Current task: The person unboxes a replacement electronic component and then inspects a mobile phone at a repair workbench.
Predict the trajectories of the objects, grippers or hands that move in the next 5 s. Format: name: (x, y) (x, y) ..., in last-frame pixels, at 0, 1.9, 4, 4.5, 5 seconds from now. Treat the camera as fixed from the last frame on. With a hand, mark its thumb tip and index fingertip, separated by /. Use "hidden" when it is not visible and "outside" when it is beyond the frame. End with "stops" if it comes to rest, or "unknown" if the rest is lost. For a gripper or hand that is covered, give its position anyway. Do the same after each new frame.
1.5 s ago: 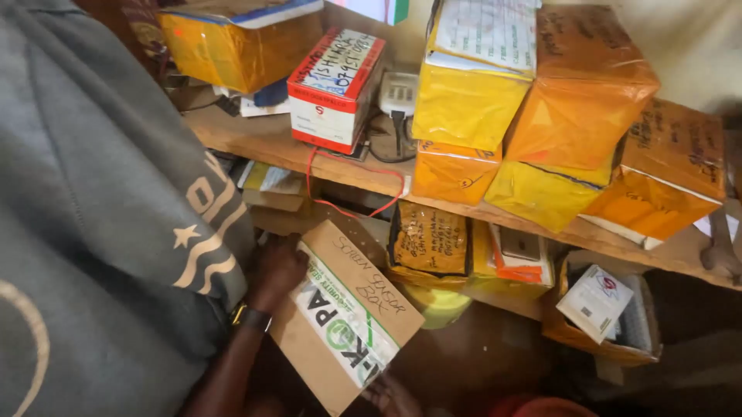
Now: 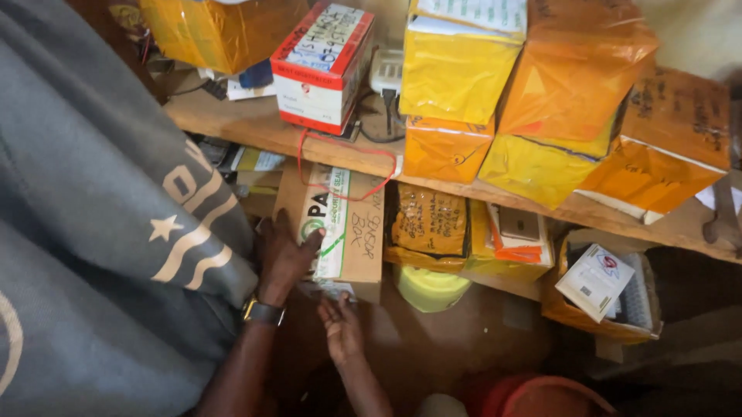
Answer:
brown M-KOPA cardboard box: (333, 229) (324, 228) (325, 201) stops
left hand: (321, 233)/(282, 210) (275, 201)/(274, 199) (306, 263)/(291, 229) (464, 304)/(469, 303) (485, 307)/(489, 305)
right hand: (342, 298)/(343, 294) (352, 280)/(383, 266) (397, 316)/(396, 312) (433, 341)/(428, 339) (591, 314)/(595, 322)

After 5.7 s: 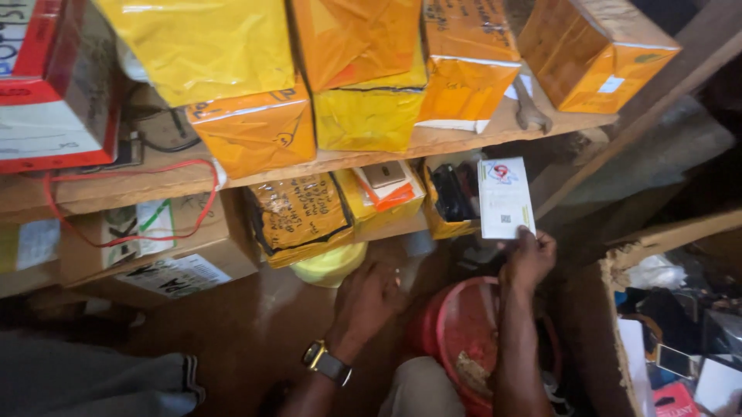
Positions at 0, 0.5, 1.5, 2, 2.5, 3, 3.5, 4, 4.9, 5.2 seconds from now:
flat white phone screen box: (506, 198) (418, 248) (379, 257) (390, 251) (384, 248) (461, 200) (459, 190) stops
stack of gold phone and orange-white packets: (385, 182) (385, 182) (385, 182) (385, 182) (385, 182) (385, 182) (385, 182) (377, 187) (298, 210) (292, 218)
left hand: (394, 286)/(393, 278) (400, 263)/(392, 270) (401, 250)/(373, 237) (414, 259)/(383, 239) (396, 255)/(395, 251) (420, 261)/(394, 245) (404, 266)/(381, 243) (392, 266)/(374, 249) (289, 228)/(298, 244) (285, 234)/(298, 254)
right hand: (524, 230)/(533, 235) (461, 298)/(464, 289) (400, 313)/(399, 291) (387, 314)/(398, 276) (396, 305)/(401, 272) (441, 239)/(461, 221) (416, 213)/(432, 200) (349, 171)/(383, 168) (287, 212)/(313, 195) (296, 207)/(308, 212)

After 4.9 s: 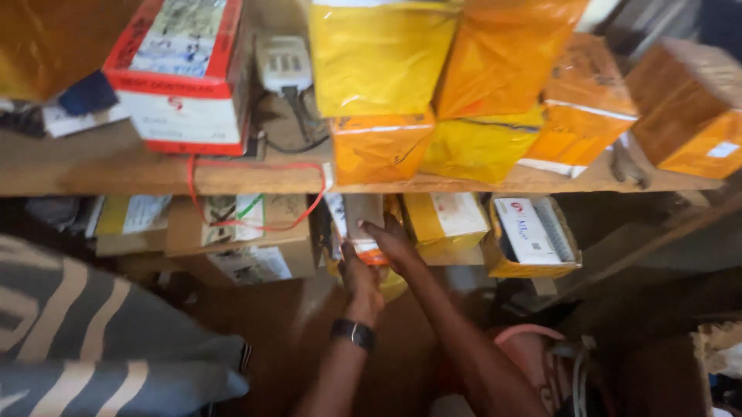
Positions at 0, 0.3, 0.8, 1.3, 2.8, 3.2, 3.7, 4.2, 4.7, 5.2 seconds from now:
yellow lidded box with white label: (446, 220) (446, 220) (442, 216) (443, 226) (444, 223) (441, 220) (443, 219) (455, 225) (473, 240) (512, 304)
left hand: (350, 238)/(352, 255) (343, 243)/(348, 264) (353, 246)/(359, 260) (358, 244)/(368, 253) (410, 240)/(395, 245) (411, 244)/(394, 239) (406, 241)/(388, 231) (391, 243)/(385, 235) (388, 239)/(388, 249) (427, 266)/(425, 268)
right hand: (351, 222)/(375, 211) (361, 219)/(368, 226) (439, 235)/(444, 232) (458, 235)/(468, 235) (430, 233)/(423, 216) (432, 243)/(436, 240) (426, 242)/(428, 242) (428, 254)/(435, 262) (442, 287)/(438, 278) (461, 368)/(463, 340)

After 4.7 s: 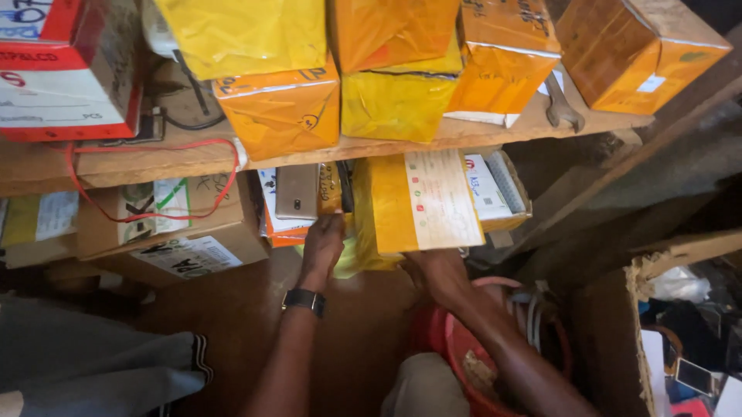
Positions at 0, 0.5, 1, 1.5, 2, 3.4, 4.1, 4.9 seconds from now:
yellow lidded box with white label: (420, 206) (460, 267) (507, 323) (479, 347) (461, 355) (470, 358) (452, 412) (453, 411)
bubble-wrapped phone part: hidden hidden hidden hidden (477, 372) (477, 368) outside outside
left hand: (342, 213)/(346, 222) (383, 236)/(382, 238) (479, 378)/(475, 296) (451, 377)/(463, 315) (415, 320)/(411, 314) (401, 327)/(405, 341) (397, 342)/(390, 368) (397, 347)/(389, 381)
right hand: (398, 256)/(394, 247) (422, 333)/(422, 306) (446, 358)/(459, 325) (417, 381)/(420, 369) outside/(417, 416) outside/(459, 413) (554, 398)/(524, 386) outside

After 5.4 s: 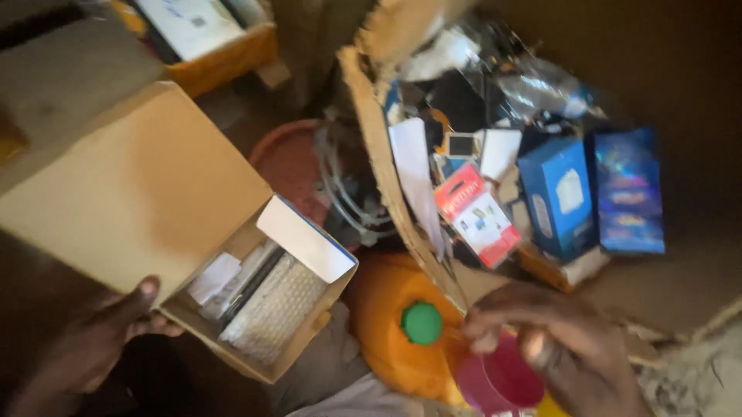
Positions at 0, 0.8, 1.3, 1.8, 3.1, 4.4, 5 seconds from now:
yellow lidded box with white label: (257, 295) (256, 295) (249, 295) (257, 292) (271, 309) (269, 316) (280, 319)
pink plastic cup: (501, 376) (502, 376) (499, 378) hidden (524, 262) stops
bubble-wrapped phone part: (274, 309) (274, 312) (268, 315) (277, 313) (283, 316) (295, 351) (308, 357)
left hand: (155, 280)/(177, 277) (154, 276)/(153, 317) (153, 285)/(169, 295) (157, 283)/(173, 312) (161, 285)/(187, 302) (176, 286)/(181, 324) (175, 289)/(179, 317)
right hand: (526, 342)/(467, 325) (527, 401)/(535, 405) (499, 408)/outside unknown

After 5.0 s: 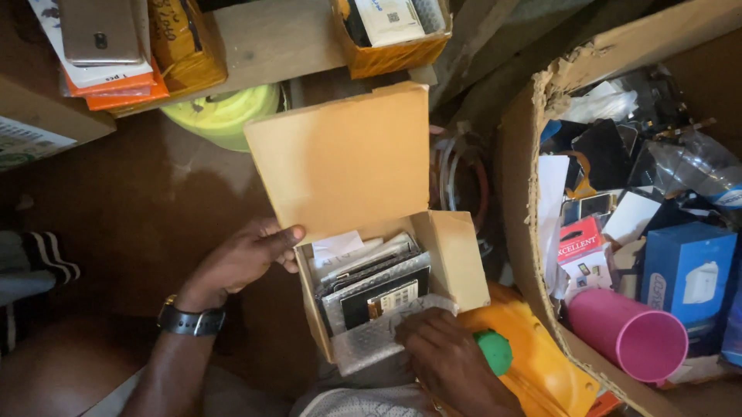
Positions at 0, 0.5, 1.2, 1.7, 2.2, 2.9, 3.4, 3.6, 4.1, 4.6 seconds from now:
bubble-wrapped phone part: (388, 336) (372, 304) (371, 314) (356, 316) (353, 325) hidden hidden hidden hidden hidden
bubble-wrapped phone screen: hidden hidden hidden hidden hidden (370, 276) (364, 277) (367, 329) (361, 328) (371, 321)
left hand: (302, 231)/(294, 256) (306, 230)/(296, 256) (307, 233)/(291, 260) (309, 235)/(298, 260) (309, 232)/(302, 256) (311, 234)/(320, 250) (312, 234)/(303, 257) (311, 234)/(298, 259) (310, 234)/(302, 257) (308, 234)/(303, 255)
right hand: (418, 348)/(400, 343) (431, 305)/(407, 295) (395, 336)/(391, 322) (393, 298)/(383, 286) (384, 308)/(384, 311) (408, 264)/(405, 251) (422, 277)/(409, 263) (419, 309)/(400, 308) (407, 318)/(394, 312) (393, 348)/(387, 338)

